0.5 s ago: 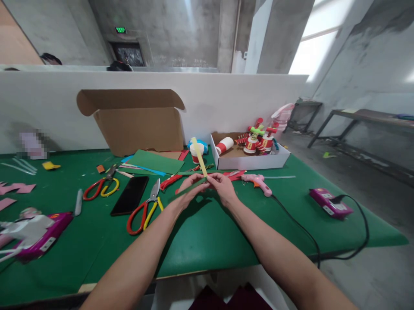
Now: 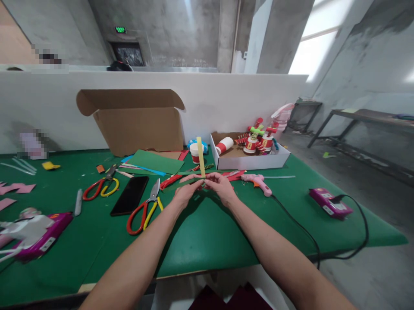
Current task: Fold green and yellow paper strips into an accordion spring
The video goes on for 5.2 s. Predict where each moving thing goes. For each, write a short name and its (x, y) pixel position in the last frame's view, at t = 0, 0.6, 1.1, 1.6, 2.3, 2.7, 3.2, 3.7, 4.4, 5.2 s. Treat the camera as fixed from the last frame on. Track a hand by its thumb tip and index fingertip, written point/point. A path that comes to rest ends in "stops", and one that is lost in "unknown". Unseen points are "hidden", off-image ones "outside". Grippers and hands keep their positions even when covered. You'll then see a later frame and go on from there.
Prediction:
joined green and yellow paper strips: (203, 174) (206, 176) (207, 177) (207, 177) (209, 176) (208, 173) (213, 194) (213, 202) (210, 190) (207, 176)
left hand: (206, 180)/(203, 179) (205, 180)/(203, 182) (207, 180)/(202, 183) (207, 180)/(201, 182) (203, 177)/(197, 181) (201, 175)/(195, 178) (210, 193)/(206, 192) (213, 200)/(205, 199) (209, 190)/(202, 190) (207, 181)/(201, 181)
right hand: (203, 180)/(205, 178) (204, 181)/(206, 180) (203, 181)/(206, 180) (202, 182)/(204, 179) (218, 166)/(219, 172) (235, 159)/(233, 163) (201, 187)/(208, 192) (215, 171)/(221, 178) (224, 165)/(224, 166) (204, 179)/(205, 180)

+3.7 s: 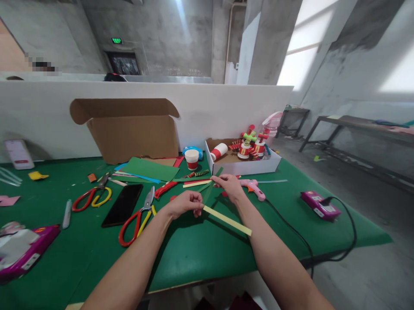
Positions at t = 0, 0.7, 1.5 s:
joined green and yellow paper strips: (208, 208) (205, 196) (202, 182)
left hand: (207, 206)/(200, 206) (204, 196)/(197, 197) (202, 187)/(196, 187)
right hand: (210, 177)/(216, 184) (218, 171)/(218, 172) (198, 185)/(200, 186)

